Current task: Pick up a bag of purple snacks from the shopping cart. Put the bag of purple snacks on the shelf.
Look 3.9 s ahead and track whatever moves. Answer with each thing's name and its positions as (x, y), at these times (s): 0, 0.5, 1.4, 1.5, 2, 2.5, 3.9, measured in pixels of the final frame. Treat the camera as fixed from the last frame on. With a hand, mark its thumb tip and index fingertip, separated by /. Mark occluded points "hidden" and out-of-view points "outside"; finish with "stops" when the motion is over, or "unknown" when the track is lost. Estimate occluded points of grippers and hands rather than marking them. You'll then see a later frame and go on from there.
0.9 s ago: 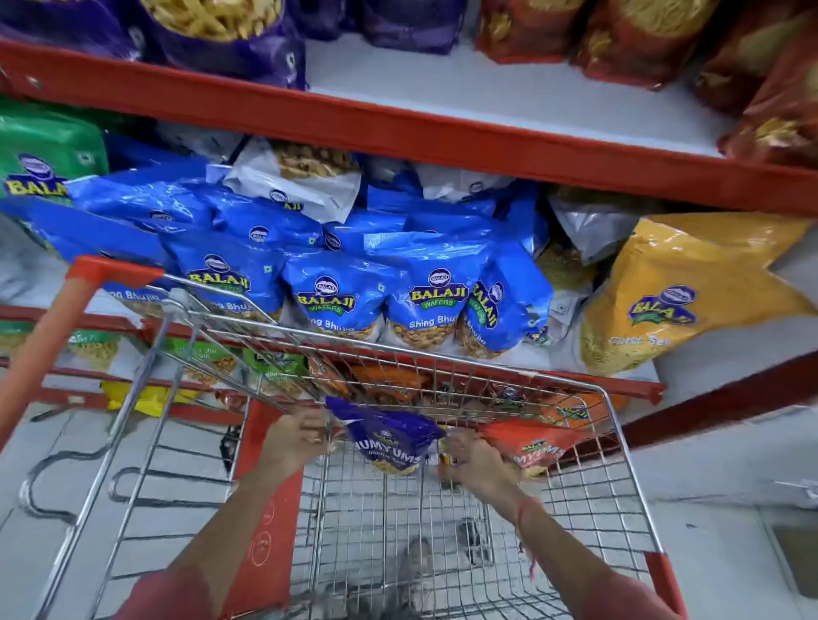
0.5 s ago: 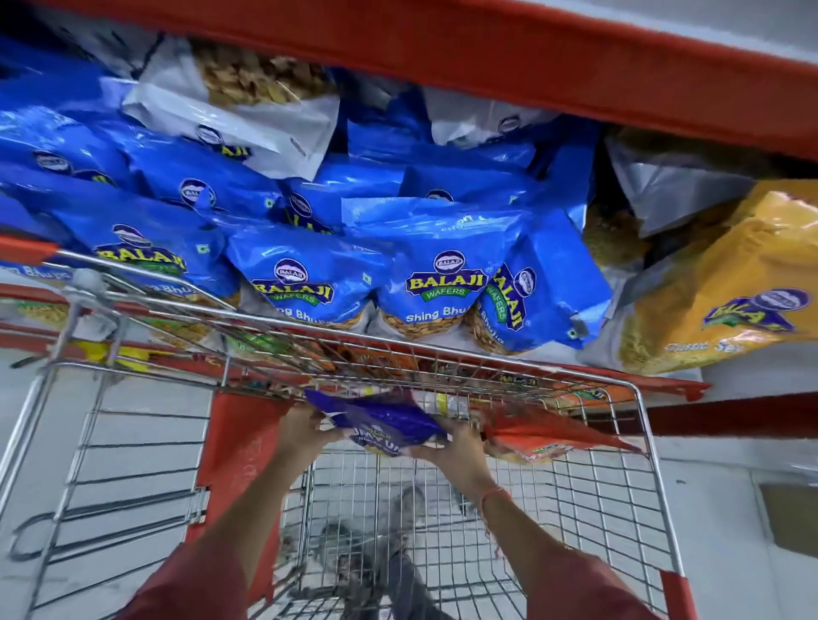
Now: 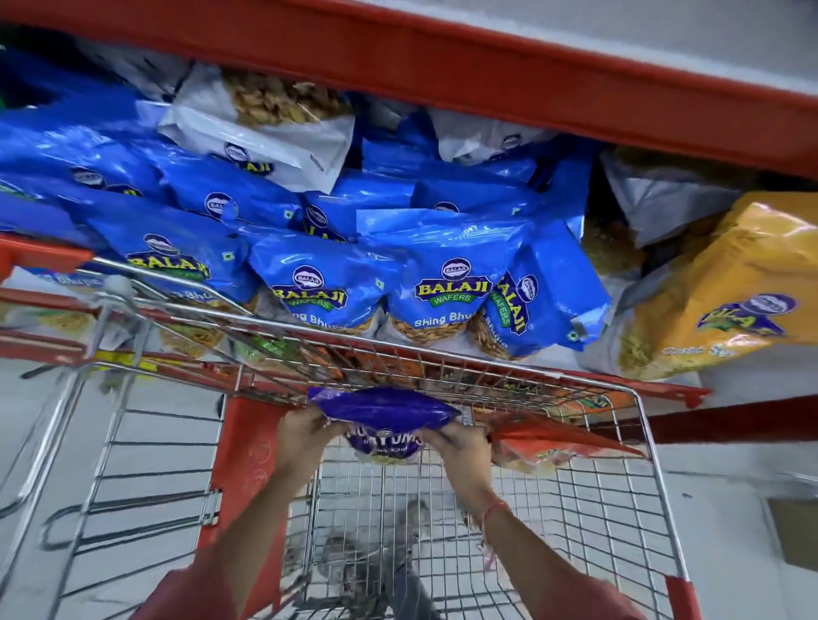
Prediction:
purple Numyums snack bag: (383, 424) (408, 429) outside outside outside outside outside
left hand: (348, 430)/(349, 408) (365, 449)/(357, 418) unknown
right hand: (421, 434)/(423, 450) (456, 463)/(475, 509) unknown

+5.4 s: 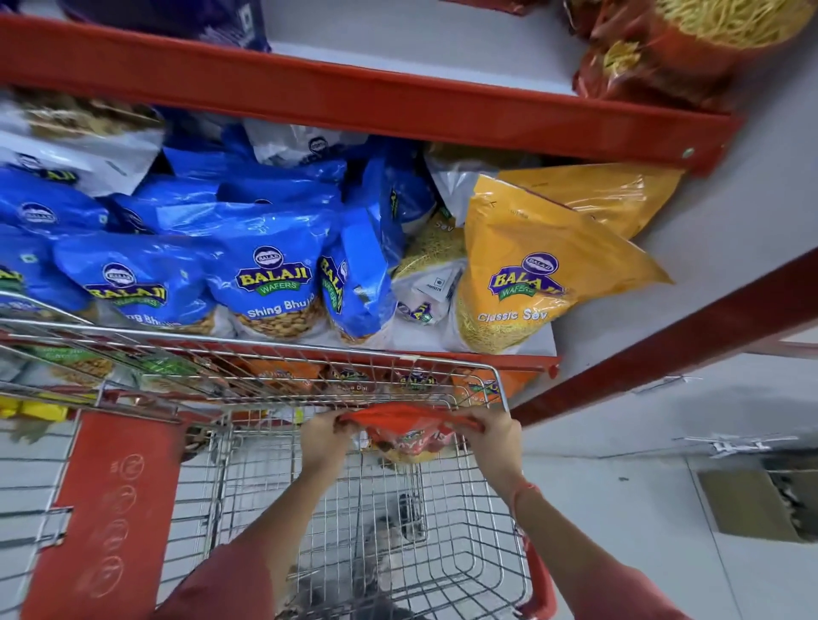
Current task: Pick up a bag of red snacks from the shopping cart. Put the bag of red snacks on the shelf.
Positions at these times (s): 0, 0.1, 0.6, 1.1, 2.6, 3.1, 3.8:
red Numyums snack bag: (409, 432) (395, 435) (369, 438) (362, 412) outside outside outside
left hand: (355, 426)/(359, 420) (343, 427)/(347, 421) (322, 425)/(325, 419) (288, 369)/(289, 363) outside outside outside
right hand: (455, 428)/(450, 416) (441, 430)/(440, 418) (413, 434)/(410, 428) (418, 399)/(433, 426) outside outside outside

